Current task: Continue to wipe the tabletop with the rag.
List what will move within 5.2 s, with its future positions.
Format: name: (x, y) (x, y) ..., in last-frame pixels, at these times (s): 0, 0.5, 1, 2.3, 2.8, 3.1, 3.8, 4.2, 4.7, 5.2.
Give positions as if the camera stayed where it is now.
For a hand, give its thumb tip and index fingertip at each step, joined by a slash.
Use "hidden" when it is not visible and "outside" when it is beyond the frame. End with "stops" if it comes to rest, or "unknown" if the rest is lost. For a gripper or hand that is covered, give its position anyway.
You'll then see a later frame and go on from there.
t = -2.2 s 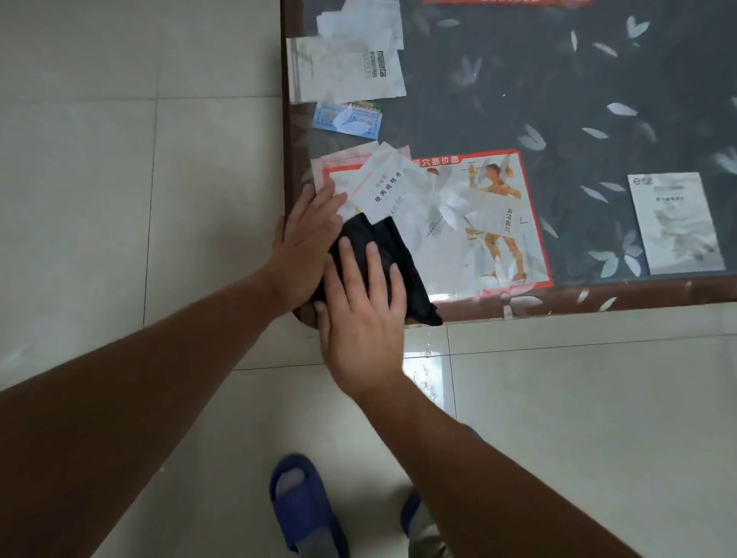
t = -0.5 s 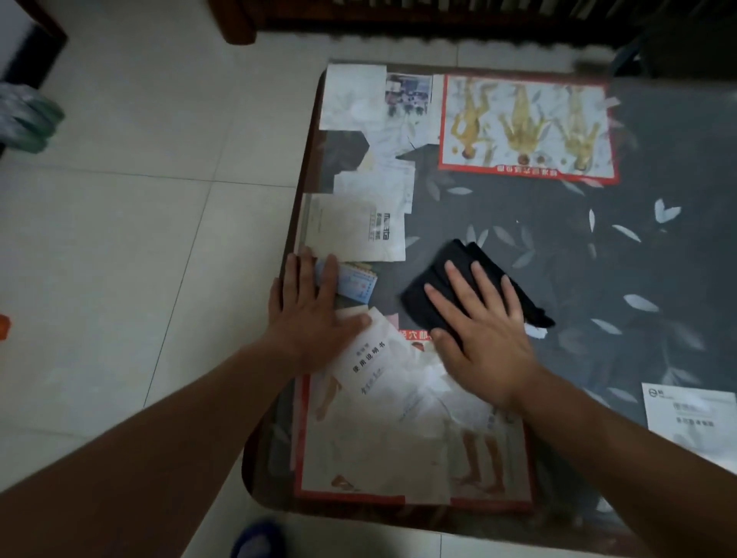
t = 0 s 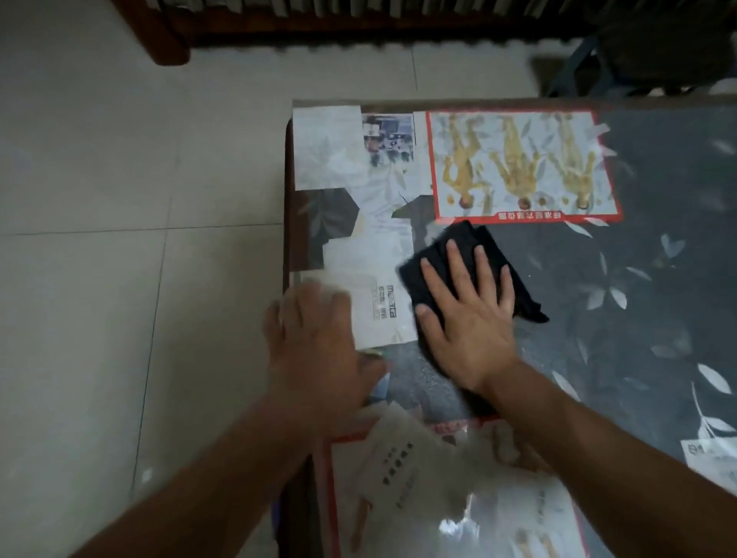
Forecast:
black rag: (466, 274) (472, 166) (378, 128) (355, 114) (404, 219) (394, 234) (361, 193) (352, 227) (371, 277) (365, 372)
left hand: (390, 357)/(346, 287) (387, 304)/(351, 189) (392, 291)/(349, 184) (387, 293)/(349, 184) (381, 289)/(346, 187) (353, 270)/(323, 189) (327, 153)/(318, 126) (335, 172)/(317, 129) (344, 183)/(344, 141) (361, 212)/(362, 171)
right hand: (424, 306)/(427, 264) (437, 176)/(447, 146) (354, 158)/(350, 130) (333, 125)/(323, 104) (390, 255)/(372, 229) (369, 271)/(359, 234) (342, 226)/(329, 200) (329, 262)/(319, 231) (350, 313)/(340, 279) (346, 426)/(321, 386)

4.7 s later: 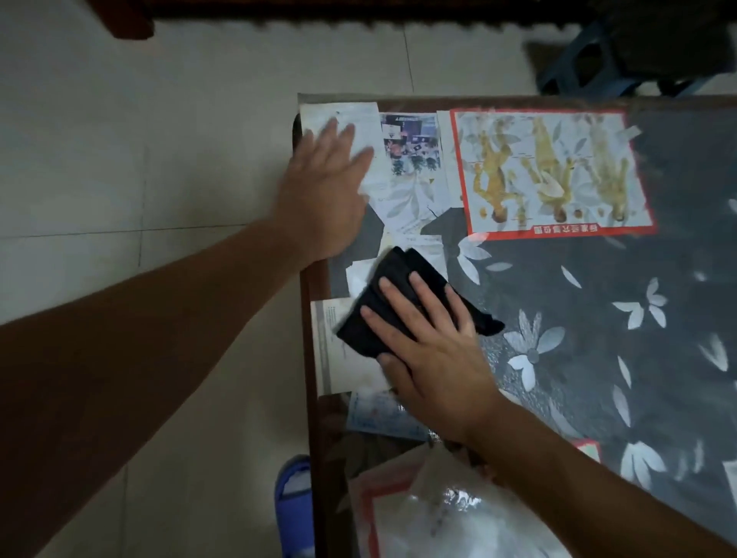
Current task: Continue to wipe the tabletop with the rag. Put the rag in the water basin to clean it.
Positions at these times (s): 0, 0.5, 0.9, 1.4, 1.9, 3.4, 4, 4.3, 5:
black rag: (407, 305) (405, 413) (405, 416) (432, 414) outside outside outside outside outside
left hand: (368, 195)/(366, 145) (390, 229)/(387, 180) (408, 302)/(392, 252) (416, 322)/(388, 276) (414, 353)/(392, 286) (515, 449)/(477, 350) (507, 458)/(484, 376) (709, 542)/(673, 493) outside
right hand: (385, 347)/(369, 307) (389, 475)/(358, 431) (391, 473)/(362, 429) (410, 463)/(389, 415) outside outside outside outside outside

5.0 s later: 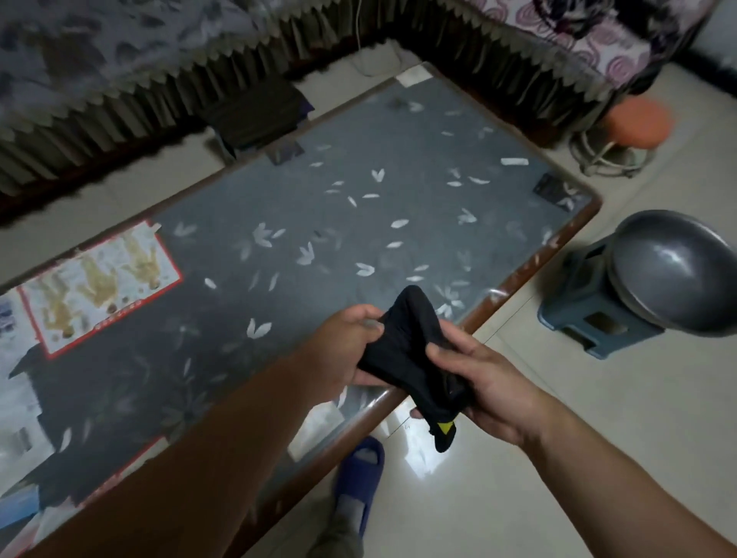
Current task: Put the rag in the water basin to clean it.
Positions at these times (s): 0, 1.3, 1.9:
black rag: (417, 359) (647, 294) (642, 296)
left hand: (381, 324)/(393, 324) (638, 297)/(632, 300) (628, 298)/(623, 293)
right hand: (425, 351)/(407, 320) (656, 287)/(650, 280) (642, 297)/(645, 285)

